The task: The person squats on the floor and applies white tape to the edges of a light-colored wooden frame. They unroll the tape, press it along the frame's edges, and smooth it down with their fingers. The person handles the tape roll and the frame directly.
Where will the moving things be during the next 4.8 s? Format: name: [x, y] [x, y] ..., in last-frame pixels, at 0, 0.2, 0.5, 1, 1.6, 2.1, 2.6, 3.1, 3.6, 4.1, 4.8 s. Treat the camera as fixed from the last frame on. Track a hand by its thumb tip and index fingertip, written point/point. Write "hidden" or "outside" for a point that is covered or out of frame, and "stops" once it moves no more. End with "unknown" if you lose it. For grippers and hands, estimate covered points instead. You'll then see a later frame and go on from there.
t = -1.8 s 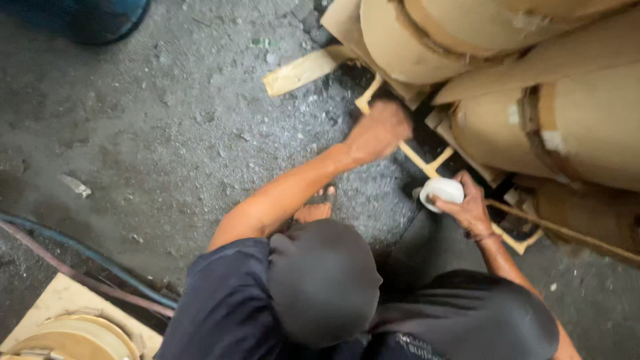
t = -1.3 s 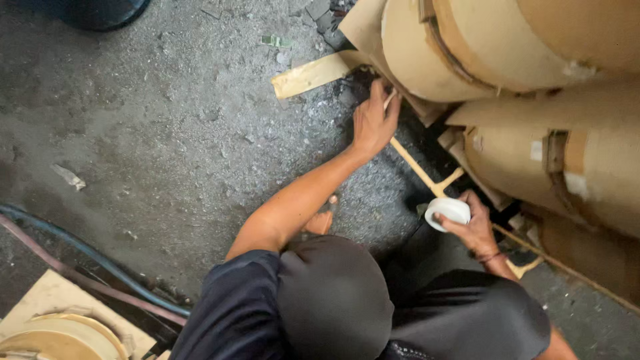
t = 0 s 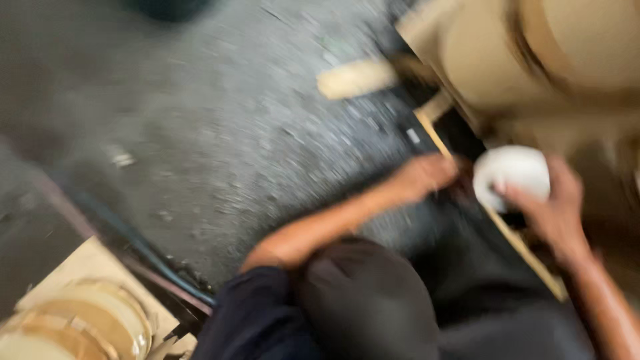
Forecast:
white tape roll: [511, 177] [528, 179] [494, 160] [519, 202] [515, 166] [504, 170] [498, 172] [511, 181] [498, 185] [493, 186] [492, 187]
left hand: [457, 169]/[462, 172] [469, 181]/[483, 151] [474, 150]/[491, 145] [454, 182]/[472, 210] [416, 143]/[423, 138] [436, 157]/[441, 155] [429, 93]/[429, 89] [432, 100]/[430, 96] [429, 92]/[423, 87] [432, 93]/[427, 86] [441, 96]/[433, 93]
right hand: [500, 188]/[522, 169] [518, 179]/[543, 169] [548, 170]/[537, 149] [508, 221]/[516, 199] [502, 176]/[539, 166] [489, 176]/[524, 176] [488, 174]/[517, 169] [496, 184]/[536, 180] [483, 190]/[515, 172] [476, 194]/[510, 170] [479, 193]/[510, 169]

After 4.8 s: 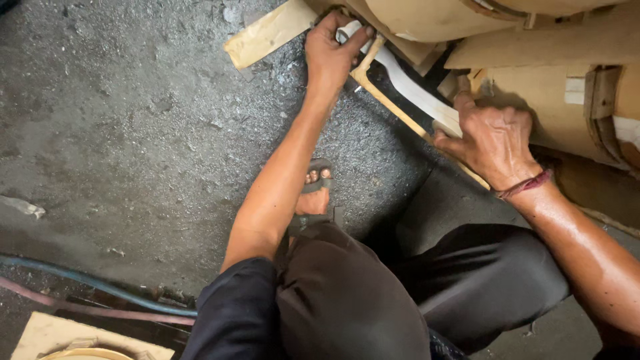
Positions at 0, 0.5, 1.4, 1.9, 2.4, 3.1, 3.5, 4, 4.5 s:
white tape roll: [449, 123] [462, 120] [474, 133] [498, 161] [475, 157] [479, 160] [482, 158] [483, 157] [492, 159]
left hand: [369, 24]/[359, 22] [355, 15]/[353, 11] outside [369, 26]/[359, 14] [367, 15]/[346, 5] [376, 22]/[360, 7] [374, 17]/[358, 9] [402, 64]/[416, 45] [380, 72]/[389, 51]
right hand: [437, 134]/[465, 97] [447, 133]/[480, 103] [455, 148]/[493, 126] [478, 167]/[506, 167] [474, 148]/[491, 152] [483, 150]/[495, 155] [485, 151]/[501, 158] [490, 151]/[503, 156] [503, 152]/[512, 157]

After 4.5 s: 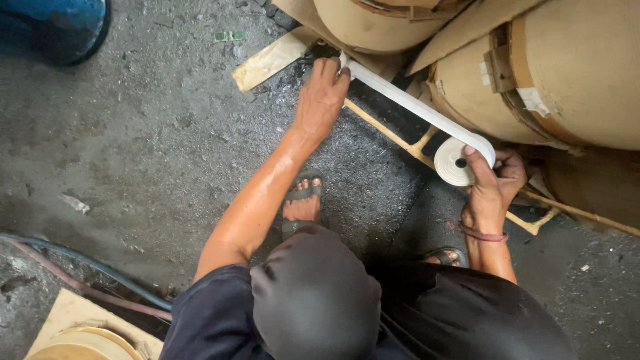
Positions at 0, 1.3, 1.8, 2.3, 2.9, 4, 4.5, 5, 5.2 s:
white tape roll: [464, 160] hidden [268, 11] [350, 66] [375, 80] [431, 89] [428, 93] [412, 75] [418, 77]
left hand: [341, 87]/[346, 70] [272, 27]/outside [280, 14]/outside [347, 63]/[351, 55] [358, 82]/[377, 81] [358, 78]/[357, 66] [373, 94]/[373, 73] [346, 59]/[344, 56] [341, 60]/[340, 62]

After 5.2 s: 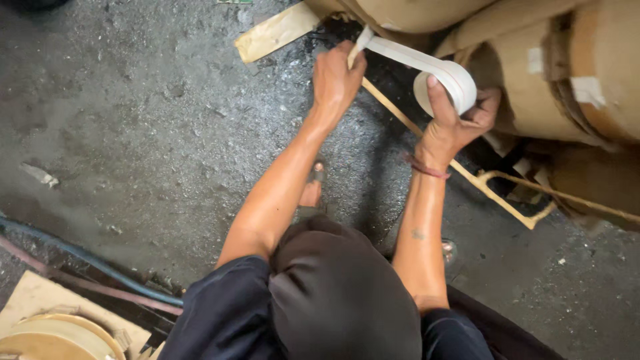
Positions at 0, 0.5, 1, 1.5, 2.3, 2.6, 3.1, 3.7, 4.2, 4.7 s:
white tape roll: [445, 90] [393, 46] [298, 11] [362, 60] [385, 79] [408, 88] [399, 84] [318, 32] [331, 39] [348, 53]
left hand: [357, 56]/[354, 57] [344, 52]/[336, 26] [321, 18]/outside [340, 44]/[370, 50] [343, 77]/[351, 78] [353, 76]/[351, 60] [370, 73]/[364, 70] [339, 60]/[322, 11] [310, 22]/[331, 20] [332, 40]/[362, 45]
right hand: [434, 80]/[462, 86] [379, 46]/[418, 43] [293, 29]/[312, 4] [375, 80]/[401, 68] [374, 78]/[395, 69] [393, 85]/[415, 76] [381, 84]/[404, 77] [314, 37]/[323, 15] [346, 56]/[364, 44] [360, 68]/[368, 45]

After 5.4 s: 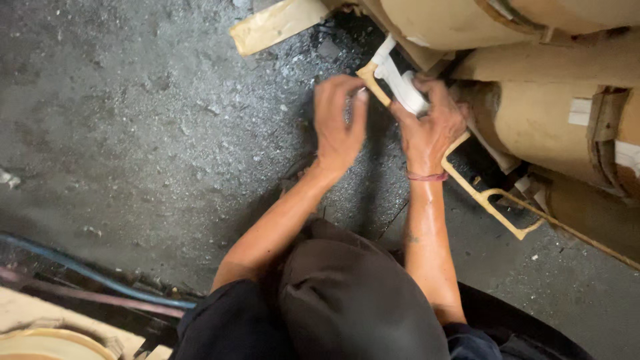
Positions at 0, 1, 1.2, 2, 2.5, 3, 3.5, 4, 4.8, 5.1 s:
white tape roll: [409, 93] [375, 98] [344, 68] [353, 51] [366, 65] [387, 79] [390, 101] [395, 108] [330, 81] [335, 96]
left hand: [359, 96]/[358, 83] [361, 106]/[356, 80] [359, 81]/[338, 36] [327, 21]/[349, 25] [350, 56]/[375, 56] [365, 64]/[390, 63] [387, 94]/[380, 85] [389, 75]/[403, 84] [324, 59]/[335, 59] [335, 68]/[344, 64]
right hand: [394, 98]/[416, 84] [363, 101]/[378, 91] [336, 65]/[351, 53] [371, 73]/[397, 59] [382, 82]/[383, 57] [376, 88]/[395, 68] [384, 101]/[396, 92] [381, 108]/[392, 96] [316, 86]/[331, 59] [318, 104]/[339, 68]

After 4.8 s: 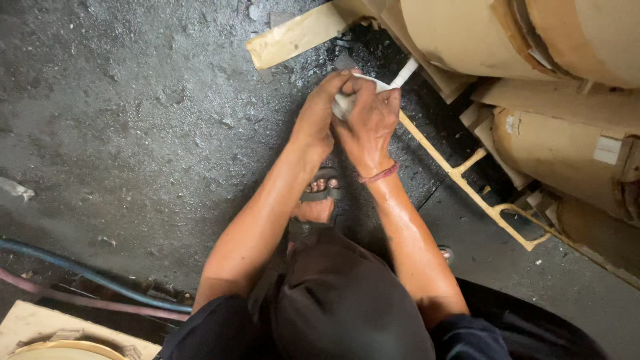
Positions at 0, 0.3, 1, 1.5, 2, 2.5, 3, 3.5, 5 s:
white tape roll: [346, 100] [351, 114] [352, 93] [367, 99] [426, 121] [439, 103] [361, 56] [364, 87] [413, 105]
left hand: [340, 77]/[352, 77] [350, 84]/[359, 81] [371, 80]/[374, 86] [351, 71]/[354, 70] [414, 114]/[424, 99] [415, 111]/[431, 95] [355, 86]/[343, 39] [353, 99]/[353, 75] [412, 109]/[406, 63]
right hand: [332, 104]/[350, 80] [333, 124]/[359, 92] [357, 116]/[381, 78] [364, 100]/[379, 94] [403, 118]/[417, 100] [405, 118]/[427, 110] [353, 101]/[377, 74] [358, 87]/[371, 81] [426, 94]/[416, 92]

